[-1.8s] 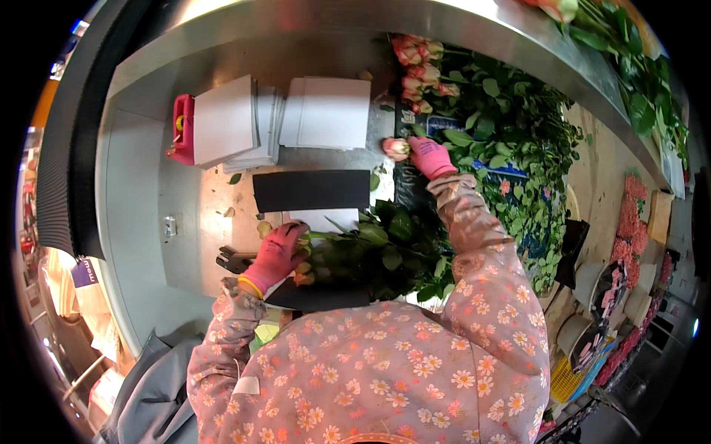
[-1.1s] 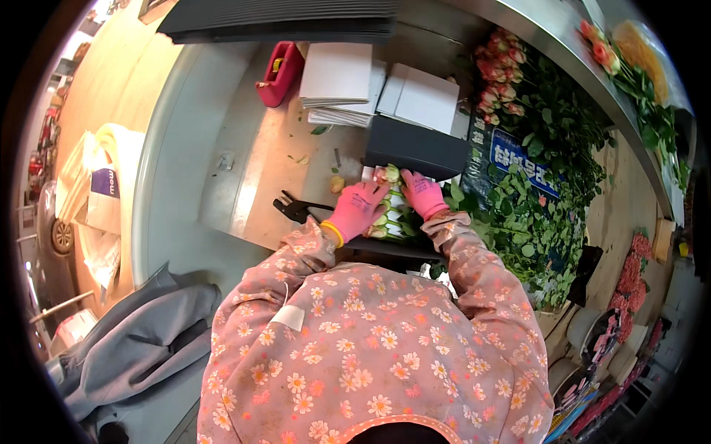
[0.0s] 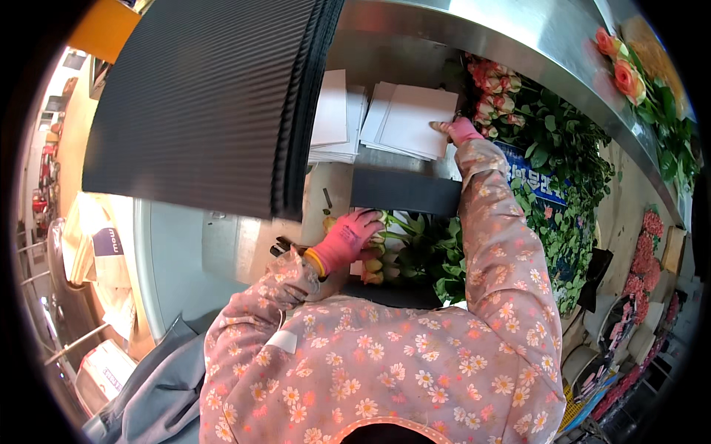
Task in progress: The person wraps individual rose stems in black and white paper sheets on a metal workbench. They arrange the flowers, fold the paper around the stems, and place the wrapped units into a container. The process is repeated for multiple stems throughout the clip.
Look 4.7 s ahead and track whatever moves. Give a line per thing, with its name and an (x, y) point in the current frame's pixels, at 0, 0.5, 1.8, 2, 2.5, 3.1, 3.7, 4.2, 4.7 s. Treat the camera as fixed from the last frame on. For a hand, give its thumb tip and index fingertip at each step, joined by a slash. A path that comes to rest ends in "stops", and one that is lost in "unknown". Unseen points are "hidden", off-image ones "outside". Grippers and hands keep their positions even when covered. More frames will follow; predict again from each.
bunch of roses: (417, 253) (427, 252) (439, 260) (443, 257) (447, 263) (449, 261) (449, 262) (452, 255) (458, 256)
black corrugated wrapping sheet: (404, 205) (404, 205) (391, 248) (392, 247) (395, 250) (400, 248) (396, 246) (396, 245) (405, 254)
white paper sheet: (419, 120) (484, 135) (391, 279) (391, 279) hidden hidden hidden hidden hidden
black plier stapler: (283, 245) (283, 245) (283, 245) (283, 245) (283, 245) (355, 252) (436, 257) (423, 276) (347, 264)
left hand: (379, 253)/(383, 227) (378, 249)/(383, 222) (352, 283)/(368, 279) (350, 292)/(359, 279) (380, 270)/(391, 257) (387, 278)/(410, 264) (379, 281)/(400, 264) (382, 251)/(405, 251) (388, 245)/(405, 253)
right hand: (430, 126)/(441, 130) (507, 163)/(491, 158) (388, 254)/(377, 224) (389, 256)/(384, 226) (394, 240)/(393, 222) (307, 296)/(311, 280) (455, 276)/(456, 256) (409, 307)/(419, 294) (333, 258)/(343, 262)

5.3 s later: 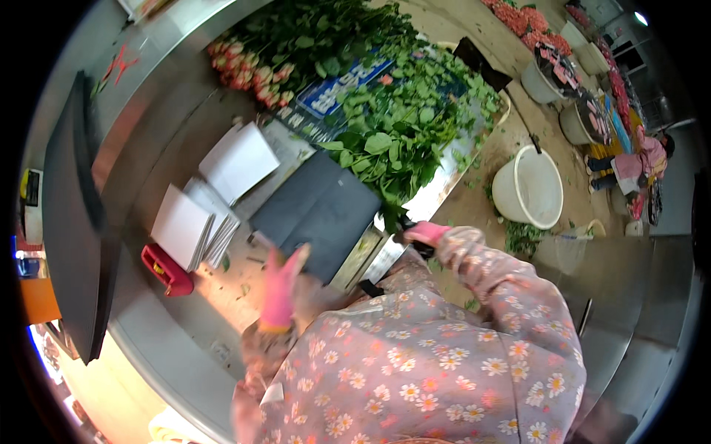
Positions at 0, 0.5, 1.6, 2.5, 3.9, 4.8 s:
bunch of roses: (361, 183) (423, 139) (450, 139) (425, 124) stops
black corrugated wrapping sheet: (317, 216) (390, 167) (429, 173) (396, 149) stops
black plier stapler: (411, 233) hidden (420, 110) (398, 99) (439, 159) (274, 303)
left hand: (301, 251)/(284, 242) (376, 194)/(362, 193) (425, 151)/(416, 152) (434, 179)/(427, 182) (437, 166)/(420, 167) (378, 378)/(361, 370)
right hand: (405, 237)/(408, 241) (479, 142)/(472, 138) (437, 98)/(411, 100) (417, 95)/(401, 92) (449, 175)/(443, 164) (300, 308)/(288, 298)

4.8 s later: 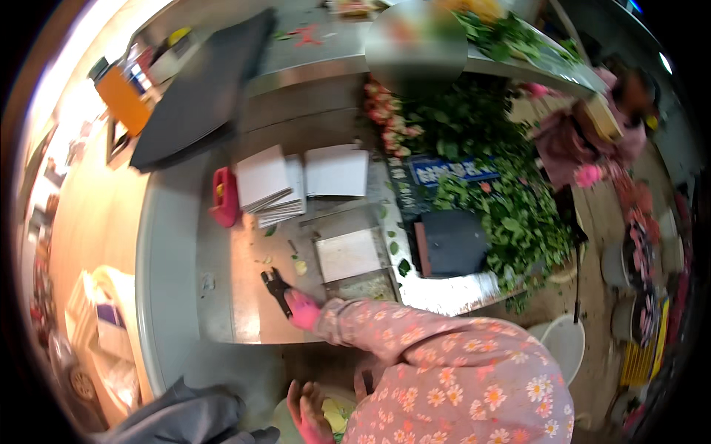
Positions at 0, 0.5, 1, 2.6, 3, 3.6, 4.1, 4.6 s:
bunch of roses: (489, 239) (489, 239) (461, 233) (481, 222) (478, 220) (480, 237) (502, 232) (514, 233)
black corrugated wrapping sheet: (453, 243) (453, 243) (420, 245) (446, 233) (443, 239) (448, 247) (475, 243) (489, 248)
black plier stapler: (278, 291) (296, 299) stops
long-handled stem cutter blade: (578, 233) (578, 233) (550, 223) hidden (587, 174) (555, 220) (567, 214) (567, 214)
left hand: (306, 400)/(298, 385) (530, 263)/(533, 224) (525, 245)/(521, 220) (553, 214)/(548, 212) (561, 205)/(557, 203) (540, 220)/(537, 214) (558, 226)/(556, 213) (568, 224)/(566, 209)
right hand: (293, 315)/(290, 300) (550, 287)/(549, 282) (566, 316)/(568, 307) unknown

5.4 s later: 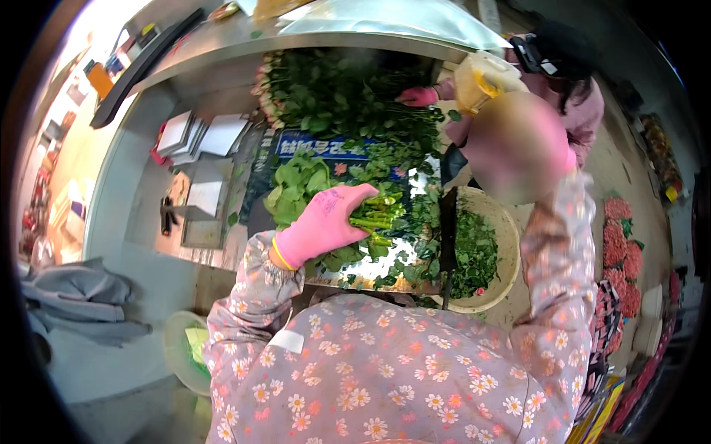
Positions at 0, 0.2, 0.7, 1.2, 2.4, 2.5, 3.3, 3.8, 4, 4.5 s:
bunch of roses: (302, 205) (295, 204) (312, 218) (310, 232) (406, 252) (420, 258) (435, 259) (487, 358) (518, 360) (507, 236)
black corrugated wrapping sheet: (261, 219) (257, 218) (266, 226) (262, 233) (322, 238) (331, 237) (387, 280) (410, 382) (432, 400) (408, 403)
yellow rubber band: hidden (384, 221) (421, 236) hidden hidden hidden hidden hidden hidden (510, 23)
clear plastic flower sleeve: (394, 20) (394, 20) (394, 20) (394, 20) (394, 20) (394, 20) (394, 20) (397, 7) (401, 6) (395, 6)
left hand: (365, 230)/(371, 194) (358, 241)/(366, 204) (411, 243)/(412, 220) (409, 254)/(411, 237) (473, 234)/(471, 205) (473, 233)/(474, 203) (360, 323)/(391, 295) (390, 34)/(386, 21) (393, 36)/(392, 33) (389, 44)/(395, 35)
right hand: (486, 124)/(468, 114) (406, 237)/(393, 198) (418, 239)/(416, 231) (383, 246)/(388, 253) (391, 300)/(384, 294) (395, 299)/(389, 292) (433, 278)/(425, 258) (417, 303)/(417, 291) (420, 312)/(423, 302) (491, 311)/(500, 287)

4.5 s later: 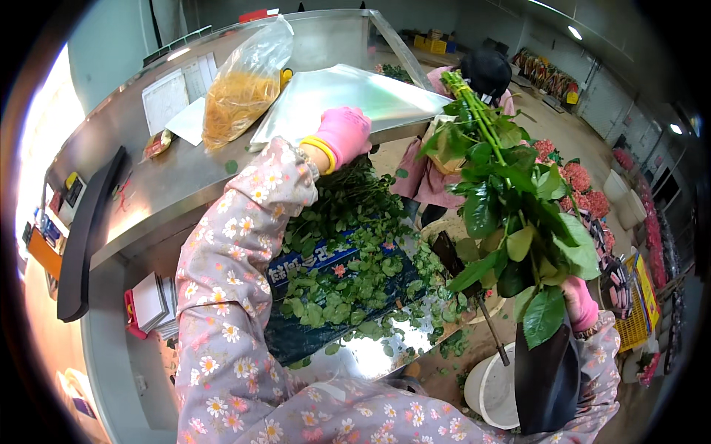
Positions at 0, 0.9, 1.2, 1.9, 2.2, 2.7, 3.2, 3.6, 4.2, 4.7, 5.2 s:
bunch of roses: (528, 244) (503, 241) (491, 236) (425, 154) (364, 61) (507, 230) (526, 326) (526, 356) (460, 417) (501, 396) (499, 387)
black corrugated wrapping sheet: (547, 375) (539, 365) (532, 360) (481, 245) (389, 202) (471, 305) (498, 360) (509, 379) (465, 419) (509, 395) (499, 387)
yellow rubber band: (461, 89) (403, 87) (381, 99) hidden hidden hidden hidden hidden hidden hidden hidden
clear plastic flower sleeve: (344, 100) (343, 93) (351, 100) (379, 80) (340, 36) (511, 217) (522, 343) (521, 378) (475, 410) (509, 394) (499, 386)
left hand: (357, 141)/(355, 130) (346, 114)/(344, 109) (356, 104)/(344, 108) (370, 39)/(370, 38) (379, 105)/(402, 72) (442, 205)/(421, 149) (494, 386)/(511, 384) (499, 400)/(527, 391) (504, 400)/(503, 386) (501, 398)/(497, 396) (404, 427)/(403, 419)
right hand: (549, 290)/(543, 275) (520, 294)/(511, 263) (503, 285)/(492, 250) (428, 133)/(438, 133) (407, 89)/(419, 85) (477, 307)/(476, 303) (418, 382)/(415, 375) (432, 386)/(430, 383) (493, 404)/(488, 409) (512, 383)/(509, 382) (381, 438)/(361, 434)

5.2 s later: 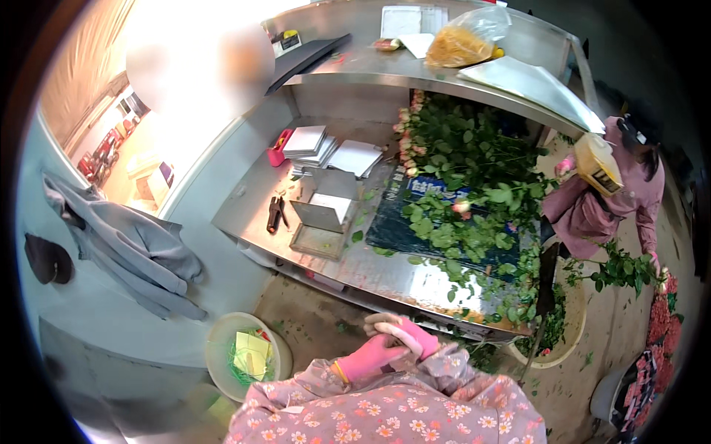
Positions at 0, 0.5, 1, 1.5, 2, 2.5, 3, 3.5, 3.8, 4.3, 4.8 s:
bunch of roses: (479, 430) (488, 416) (498, 398) (498, 398) (498, 398) (498, 398) (498, 398) hidden hidden hidden hidden
black corrugated wrapping sheet: (484, 422) (491, 391) (497, 346) (497, 346) hidden hidden hidden hidden hidden hidden hidden
clear plastic flower sleeve: (484, 422) (491, 391) (497, 346) (497, 346) hidden hidden hidden hidden hidden hidden hidden
pink and cream rose stem: hidden hidden hidden (427, 151) (570, 244) (524, 204) (572, 229) (583, 268) (581, 262) (574, 254) (563, 248)
left hand: (409, 349)/(413, 345) (320, 274)/(325, 273) (308, 254)/(312, 255) (315, 238)/(319, 240) (333, 224)/(338, 226) (340, 230)/(346, 230) stops
right hand: (389, 328)/(376, 319) (410, 161)/(412, 160) (413, 132)/(416, 126) (422, 155)/(435, 143) (581, 260)/(592, 258) (525, 211)/(540, 209) (577, 234)/(589, 235) (596, 288)/(598, 287) (592, 272)/(596, 274) (581, 262)/(589, 267) (567, 259)/(574, 263)

